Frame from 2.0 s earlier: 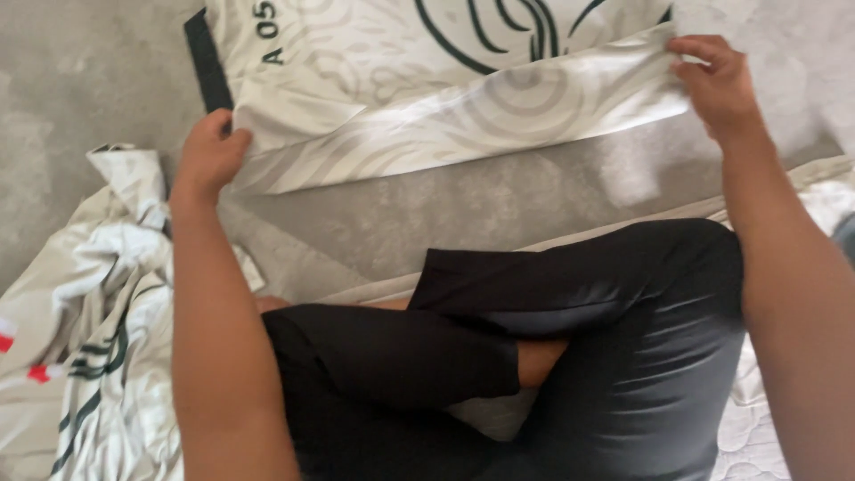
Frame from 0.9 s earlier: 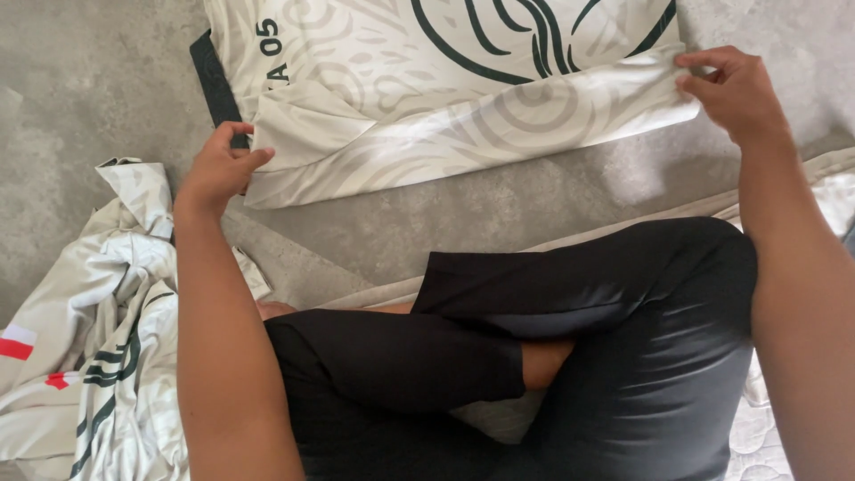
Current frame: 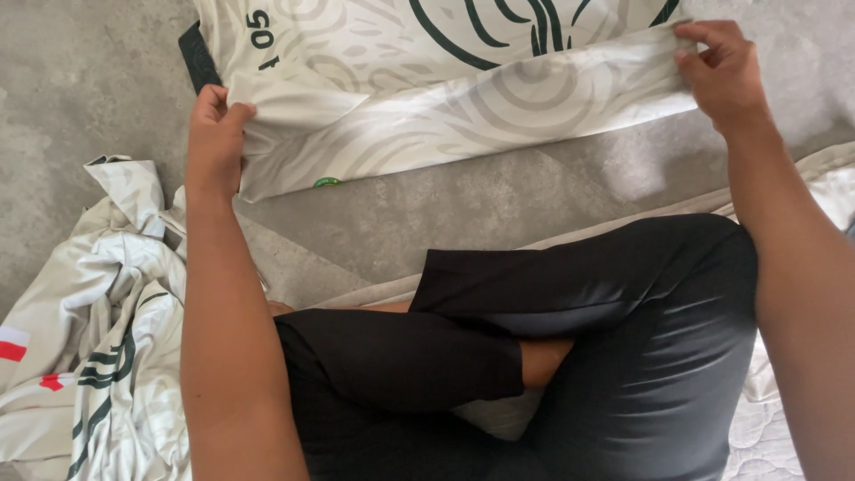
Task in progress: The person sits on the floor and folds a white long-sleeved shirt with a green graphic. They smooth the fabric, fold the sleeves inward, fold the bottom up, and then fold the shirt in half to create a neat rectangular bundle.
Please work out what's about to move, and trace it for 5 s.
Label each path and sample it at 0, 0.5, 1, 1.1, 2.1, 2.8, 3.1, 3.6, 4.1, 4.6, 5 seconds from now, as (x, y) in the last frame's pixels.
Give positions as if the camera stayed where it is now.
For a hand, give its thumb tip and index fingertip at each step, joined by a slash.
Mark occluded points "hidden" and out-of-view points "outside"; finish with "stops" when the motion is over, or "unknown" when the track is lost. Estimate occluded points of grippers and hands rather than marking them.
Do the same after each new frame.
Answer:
white shirt with green graphic: (454, 77) (449, 81) (455, 85) (458, 84) (464, 88) (462, 94) (463, 95) (452, 97) (461, 71) (440, 74) (432, 78)
left hand: (247, 105)/(233, 110) (268, 124)/(231, 124) (253, 167)/(240, 173) (242, 163)/(225, 169) (259, 170)/(270, 157) (257, 121)/(252, 138) (241, 124)/(230, 135) (262, 106)/(247, 134) (254, 115)/(251, 82) (254, 117)/(242, 86) (253, 110)/(244, 119)
right hand: (680, 52)/(675, 33) (603, 74)/(614, 23) (675, 63)/(696, 54) (675, 68)/(698, 68) (710, 63)/(722, 32) (686, 83)/(677, 56) (687, 80)/(681, 52) (592, 91)/(578, 78) (327, 76)/(342, 68) (321, 57)/(320, 52) (299, 77)/(323, 61)

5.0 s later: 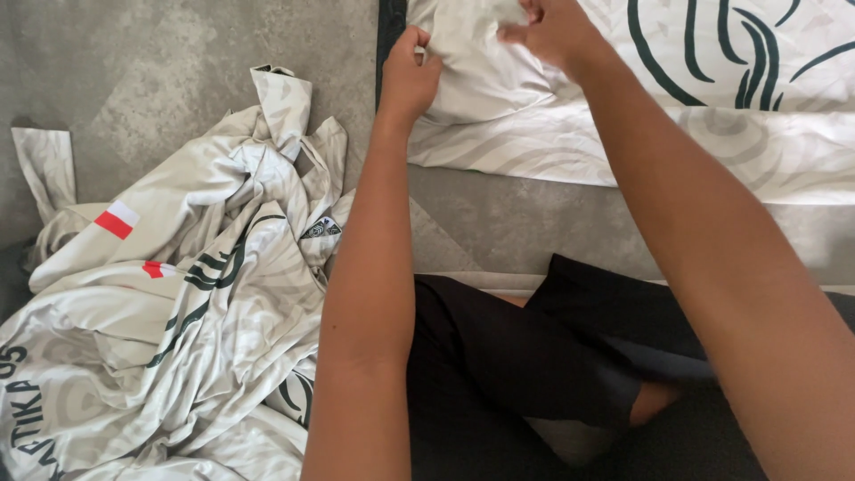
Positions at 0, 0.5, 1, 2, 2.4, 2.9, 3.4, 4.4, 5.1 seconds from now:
white shirt with green graphic: (648, 73) (674, 70) (689, 72) (639, 78) (624, 76) (623, 79) (627, 74) (642, 77) (628, 79)
left hand: (436, 54)/(428, 61) (448, 35)/(422, 49) (447, 40)/(438, 3) (401, 58)/(400, 57) (442, 84)/(415, 64) (417, 77)/(407, 52) (437, 104)/(428, 96) (416, 64)/(414, 67) (455, 140)/(438, 144)
right hand: (499, 34)/(536, 24) (499, 32)/(534, 20) (511, 22)/(523, 8) (513, 53)/(504, 48) (500, 127)/(488, 136) (491, 160)/(494, 159) (494, 141)/(531, 81) (546, 92)/(556, 96) (480, 152)/(487, 153)

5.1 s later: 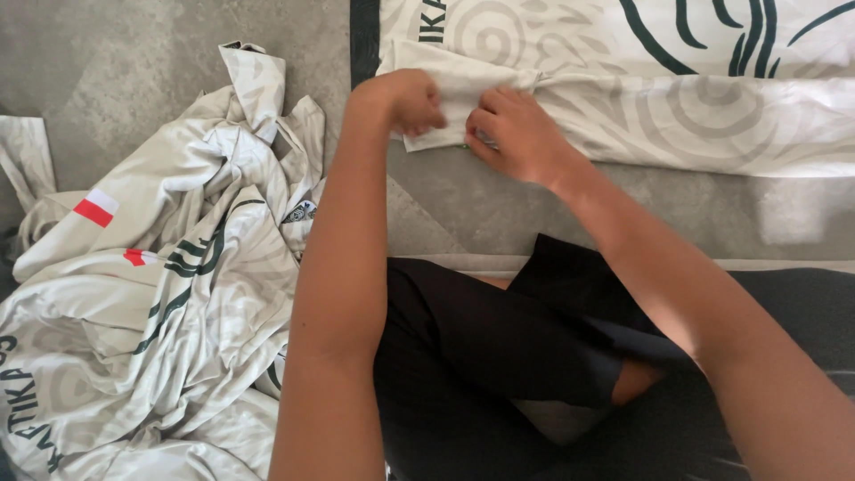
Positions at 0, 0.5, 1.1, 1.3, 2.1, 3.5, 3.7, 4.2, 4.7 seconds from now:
white shirt with green graphic: (621, 56) (615, 56) (639, 50) (634, 41) (629, 40) (603, 86) (603, 81) (618, 80) (619, 88)
left hand: (443, 125)/(425, 129) (362, 112)/(355, 124) (470, 165)/(454, 128) (476, 158)/(464, 111) (454, 158)/(457, 154) (493, 173)/(476, 162) (495, 175)/(476, 175) (484, 17)/outside outside
right hand: (468, 136)/(476, 137) (467, 138)/(475, 133) (603, 175)/(598, 150) (726, 191)/(731, 168) (834, 177)/(851, 183) (783, 156)/(795, 153) (782, 156)/(796, 151) outside outside

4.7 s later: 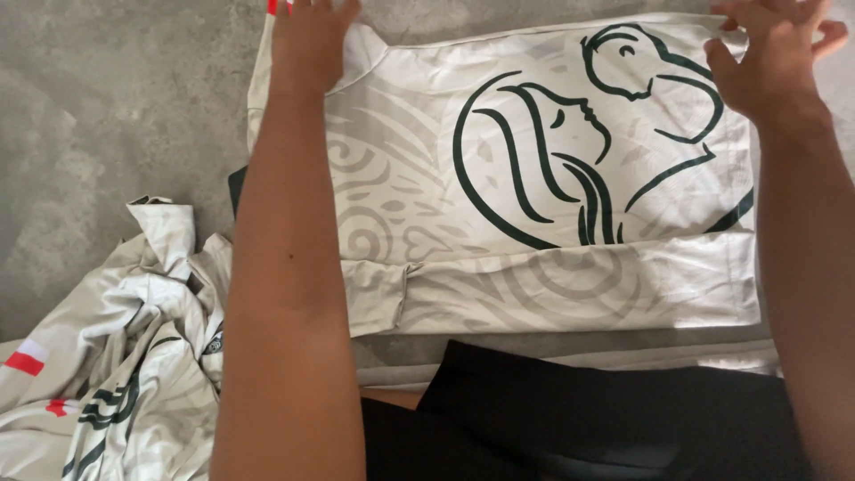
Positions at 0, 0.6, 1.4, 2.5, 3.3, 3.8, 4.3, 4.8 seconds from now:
white shirt with green graphic: (514, 184) (509, 205) (493, 222) (473, 246) (493, 231) (496, 225) (517, 218) (509, 220)
left hand: (318, 42)/(353, 6) (320, 121)/(321, 89) (346, 275)/(344, 265) (300, 233)/(319, 238) (299, 199)/(292, 215) (285, 203)/(266, 214) (309, 182)/(280, 151) (309, 189)/(267, 159)
right hand: (712, 43)/(712, 14) (735, 95)/(744, 79) (715, 200)/(719, 173) (353, 248)/(345, 245) (367, 166)/(379, 178) (368, 181)/(370, 170) (373, 193)/(375, 144) (355, 194)/(367, 146)

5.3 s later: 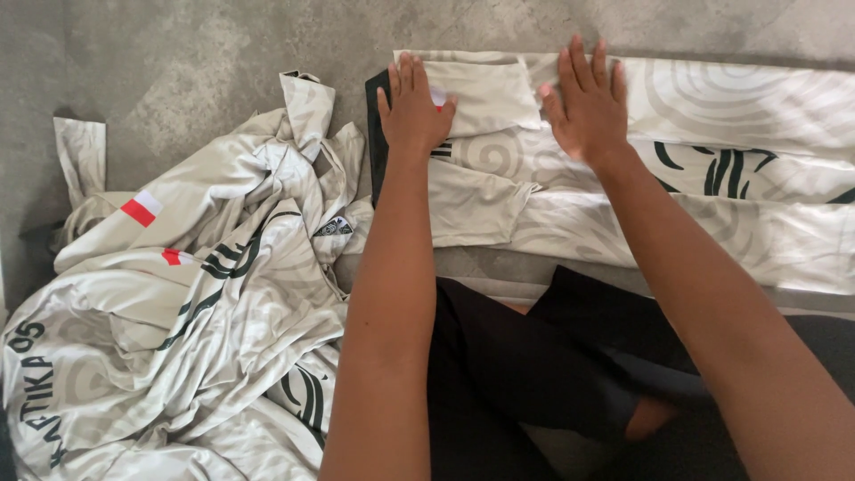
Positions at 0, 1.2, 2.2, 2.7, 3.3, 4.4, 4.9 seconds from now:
white shirt with green graphic: (641, 158) (625, 158) (623, 169) (627, 169) (628, 163) (648, 160) (641, 160)
left hand: (451, 97)/(414, 59) (419, 76)/(411, 68) (474, 129)/(453, 113) (539, 195)/(521, 184) (786, 158)/(780, 152) (840, 78)/outside outside
right hand: (544, 87)/(564, 48) (513, 98)/(511, 76) (728, 169)/(755, 117) outside (840, 233)/outside outside outside

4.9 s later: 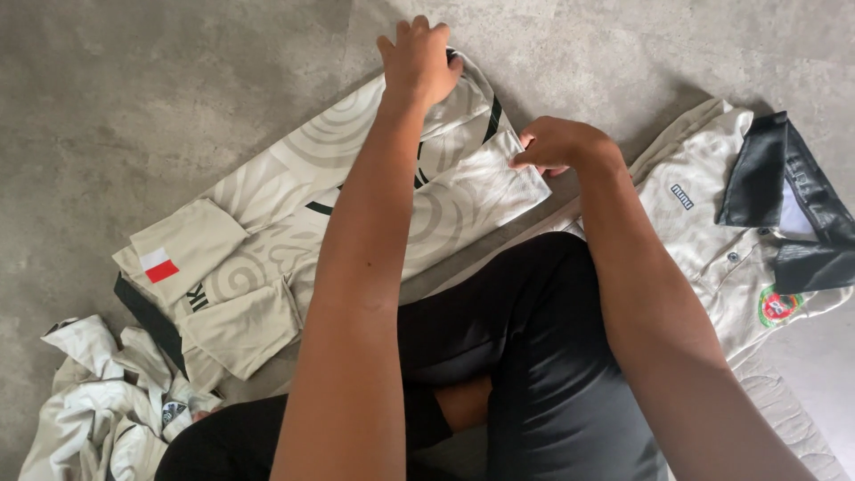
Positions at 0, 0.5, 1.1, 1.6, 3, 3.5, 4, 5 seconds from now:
white shirt with green graphic: (318, 216) (328, 210) (321, 212) (309, 212) (303, 212) (300, 216) (238, 247) (283, 243)
left hand: (457, 57)/(442, 50) (479, 117)/(456, 90) (421, 71)/(481, 57) (454, 58)/(459, 35) (431, 74)/(481, 69) (456, 58)/(453, 55) (365, 64)/(376, 76) (392, 244)/(386, 267)
right hand: (509, 165)/(520, 152) (506, 160)/(517, 152) (506, 159)/(519, 150) (508, 158)/(519, 147) (508, 160)/(522, 168) (520, 169)/(524, 161) (453, 188)/(469, 193) (409, 181)/(425, 148)

